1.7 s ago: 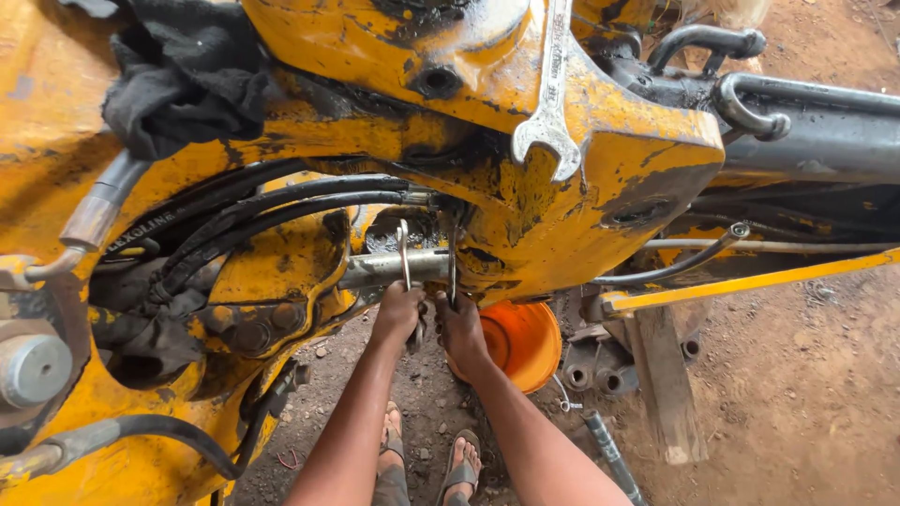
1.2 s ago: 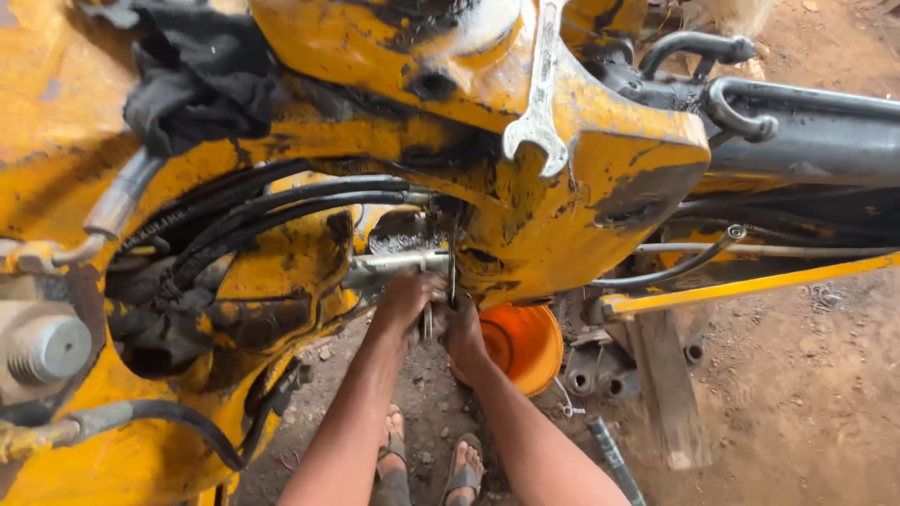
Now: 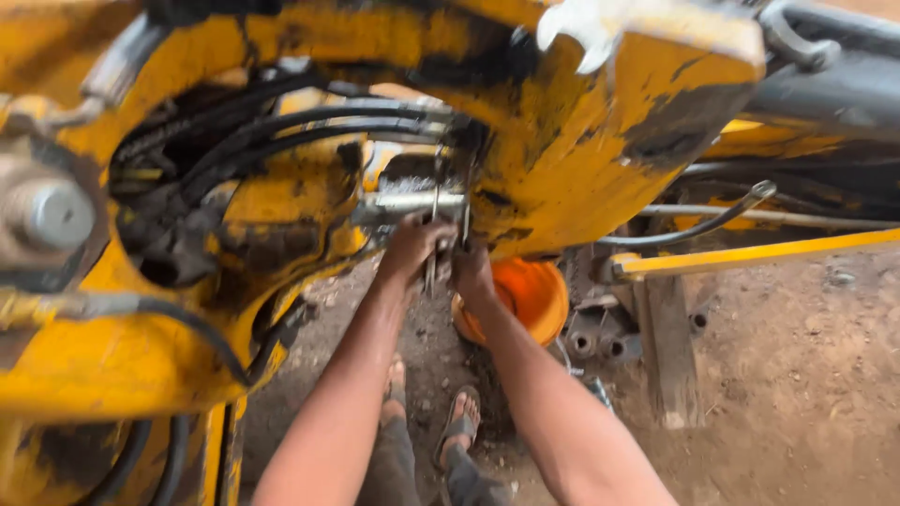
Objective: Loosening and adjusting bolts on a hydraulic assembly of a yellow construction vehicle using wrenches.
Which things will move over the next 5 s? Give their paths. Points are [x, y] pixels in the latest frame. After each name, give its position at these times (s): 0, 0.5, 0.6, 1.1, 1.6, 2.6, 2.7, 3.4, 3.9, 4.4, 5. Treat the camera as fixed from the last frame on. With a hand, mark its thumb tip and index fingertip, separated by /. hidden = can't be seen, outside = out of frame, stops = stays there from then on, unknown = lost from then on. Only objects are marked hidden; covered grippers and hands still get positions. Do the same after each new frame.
steel open-end wrench with reddish shank: [433, 236] [419, 268] [416, 280] [444, 256] [426, 235] [396, 302] [392, 322] [372, 314] [333, 173] [303, 134] [306, 133]
greasy steel open-end wrench: [465, 222] [470, 223] [468, 223] [454, 218] [455, 217] [460, 234] [457, 234] [493, 251] [450, 229] [437, 215] [452, 216]
left hand: [448, 238]/[446, 234] [443, 304]/[436, 286] [442, 313]/[439, 305] [439, 281]/[430, 282] [414, 252]/[411, 263] [419, 343]/[400, 363] [413, 370]/[394, 388] [403, 363]/[392, 390] [377, 184]/[393, 190] [344, 135]/[348, 130] [353, 141]/[358, 132]
right hand: [452, 247]/[448, 249] [457, 239]/[456, 252] [455, 239]/[455, 254] [444, 247]/[440, 252] [446, 243]/[438, 247] [440, 264]/[440, 274] [434, 269]/[439, 262] [502, 297]/[498, 288] [436, 265]/[435, 264] [435, 250]/[437, 236] [449, 250]/[444, 245]

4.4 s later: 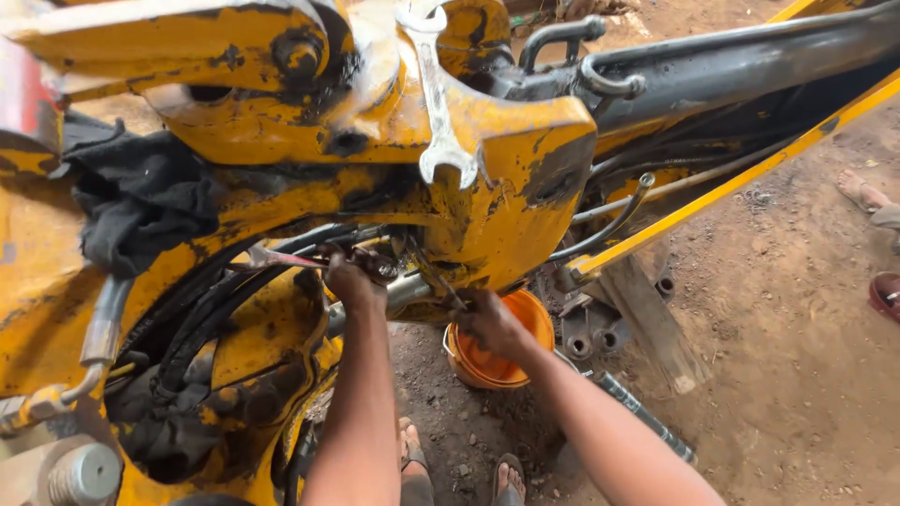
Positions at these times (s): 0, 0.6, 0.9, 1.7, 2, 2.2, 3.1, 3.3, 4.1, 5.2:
steel open-end wrench with reddish shank: [307, 263] [309, 262] [319, 260] [317, 273] [317, 271] [330, 281] [416, 284] [413, 279] [416, 279] [431, 284]
greasy steel open-end wrench: [443, 284] [459, 282] [462, 282] [451, 281] [449, 286] [450, 293] [447, 289] [447, 285] [439, 281] [440, 275]
left hand: [340, 250]/[341, 245] [349, 252]/[350, 242] [358, 254]/[359, 241] [351, 254]/[355, 246] [343, 257]/[355, 247] [352, 268]/[369, 269] [430, 307]/[438, 323] [423, 304]/[438, 318] [421, 288]/[439, 303] [467, 321]/[433, 316]
right hand: [454, 314]/[450, 301] [469, 311]/[462, 308] [468, 310]/[464, 304] [456, 300]/[450, 308] [452, 302]/[448, 315] [452, 306]/[448, 318] [451, 307]/[445, 323] [450, 303]/[441, 319] [445, 306]/[433, 311] [431, 323]/[451, 292]

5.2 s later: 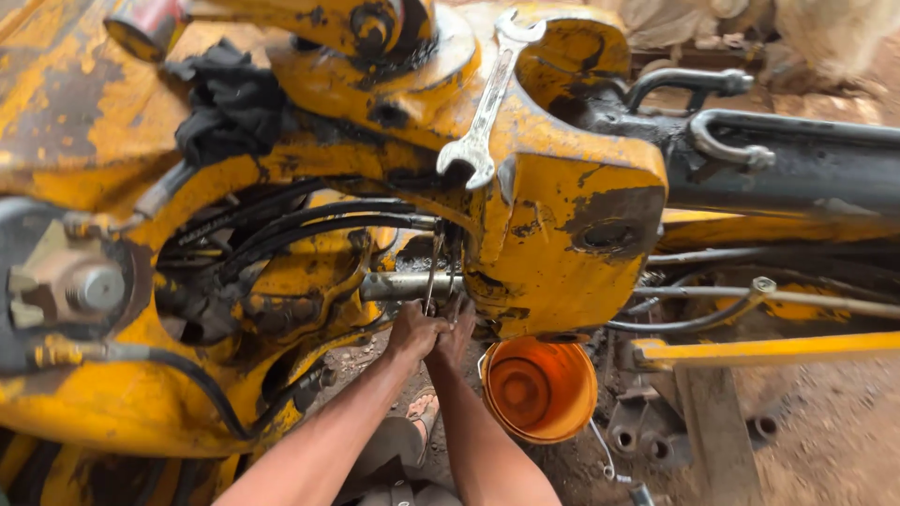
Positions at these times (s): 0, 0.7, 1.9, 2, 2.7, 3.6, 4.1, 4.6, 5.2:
steel open-end wrench with reddish shank: [432, 278] [454, 271] [458, 263] [459, 283] [460, 252] [438, 258] [450, 230] [427, 300] [359, 336]
greasy steel open-end wrench: [453, 277] [460, 250] [465, 246] [470, 266] [471, 235] [471, 263] [478, 232] [466, 273] [441, 292]
left hand: [447, 325]/[423, 308] [468, 318]/[456, 311] [470, 313]/[453, 298] [469, 317]/[454, 305] [465, 307]/[446, 300] [451, 305]/[430, 295] [456, 267]/[454, 263] [431, 347]/[425, 353] [366, 375]/[346, 395]
right hand: [425, 315]/[457, 296] [434, 300]/[440, 291] [446, 290]/[452, 282] [448, 291]/[458, 279] [452, 282]/[457, 272] [457, 284]/[450, 291] [471, 290]/[467, 284] [454, 308]/[450, 303] [425, 310]/[426, 321]

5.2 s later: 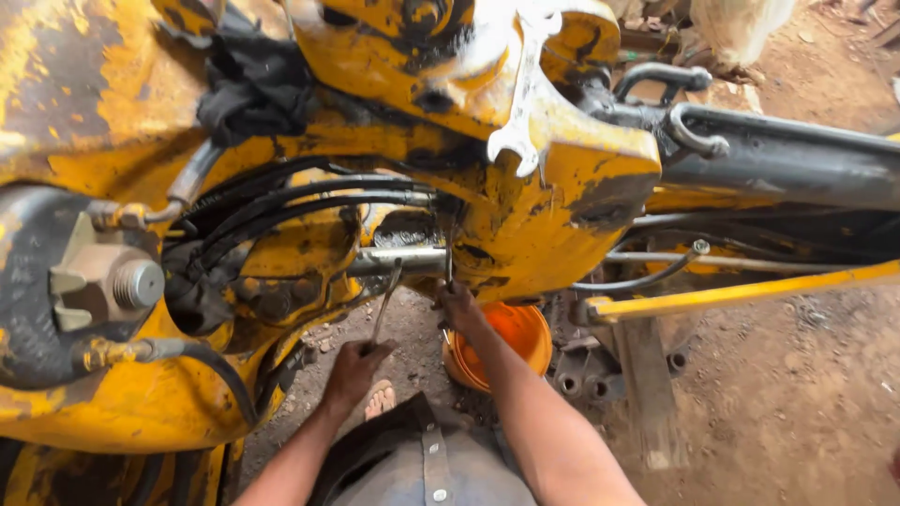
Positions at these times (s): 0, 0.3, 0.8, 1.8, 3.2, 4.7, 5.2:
steel open-end wrench with reddish shank: [382, 312] [373, 238] [359, 222] [331, 209] [364, 244] [497, 258] [493, 255]
left hand: [394, 346]/[376, 367] [391, 243]/[407, 264] [375, 216]/[400, 223] [359, 194]/[365, 197] [392, 238]/[399, 250] [507, 247]/[494, 223] [503, 233]/[503, 238]
right hand: [436, 284]/[435, 295] [432, 277]/[431, 290] [449, 293]/[452, 277] [446, 288]/[450, 272] [446, 301]/[446, 289] [437, 264]/[432, 265] [483, 255]/[479, 246]

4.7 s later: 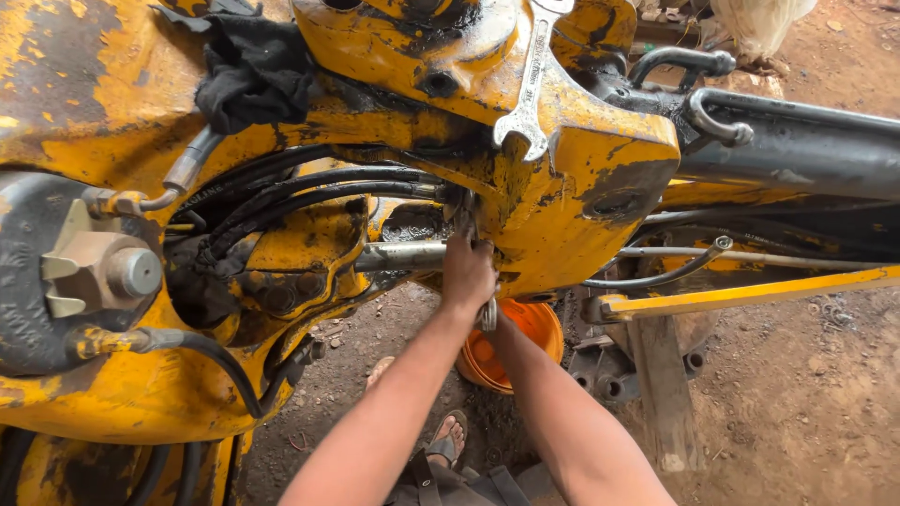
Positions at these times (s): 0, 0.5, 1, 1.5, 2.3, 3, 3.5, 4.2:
steel open-end wrench with reddish shank: [477, 260] [475, 256] [478, 241] [488, 248] [409, 268] [380, 277] [380, 283] [384, 284]
greasy steel open-end wrench: hidden hidden [440, 257] [437, 282] [489, 295] [442, 215] [443, 237] [447, 220]
left hand: [486, 249]/[475, 224] [485, 234]/[486, 239] [541, 277]/[520, 255] [551, 280]/[536, 245] [412, 308]/[419, 287] [380, 314]/[378, 281] [379, 312]/[374, 289] [377, 320]/[389, 284]
right hand: [419, 264]/[415, 265] [467, 255]/[464, 246] [434, 298]/[437, 283] [437, 316]/[438, 316] [516, 352]/[505, 334] [462, 242]/[459, 228] [462, 256]/[451, 258] [453, 259]/[453, 232]

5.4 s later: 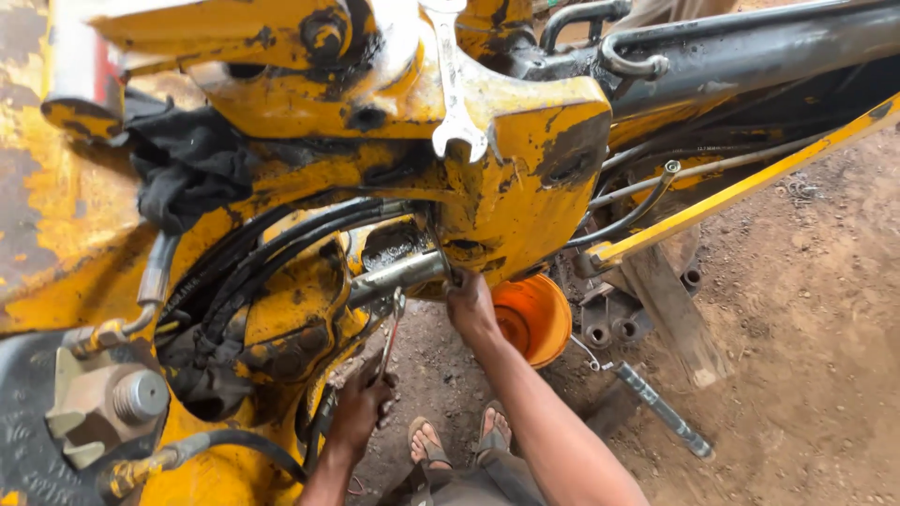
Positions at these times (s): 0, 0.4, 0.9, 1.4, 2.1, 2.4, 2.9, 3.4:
steel open-end wrench with reddish shank: [388, 344] [387, 333] [383, 314] [385, 302] [394, 306] [405, 277] [418, 261] [419, 253]
greasy steel open-end wrench: [444, 264] [438, 242] [455, 254] [452, 228] [460, 236] [455, 241] [463, 243] [463, 243]
left hand: [389, 391]/[383, 354] [385, 376]/[374, 347] [386, 353]/[384, 319] [389, 347]/[381, 314] [400, 352]/[405, 335] [409, 319]/[400, 290] [429, 286]/[411, 275] [427, 269]/[422, 258]
right hand: [451, 288]/[442, 273] [452, 263]/[445, 257] [489, 251]/[460, 243] [477, 208]/[451, 204] [501, 211]/[455, 214] [496, 218]/[456, 226] [503, 221]/[460, 229] [495, 221]/[454, 225]

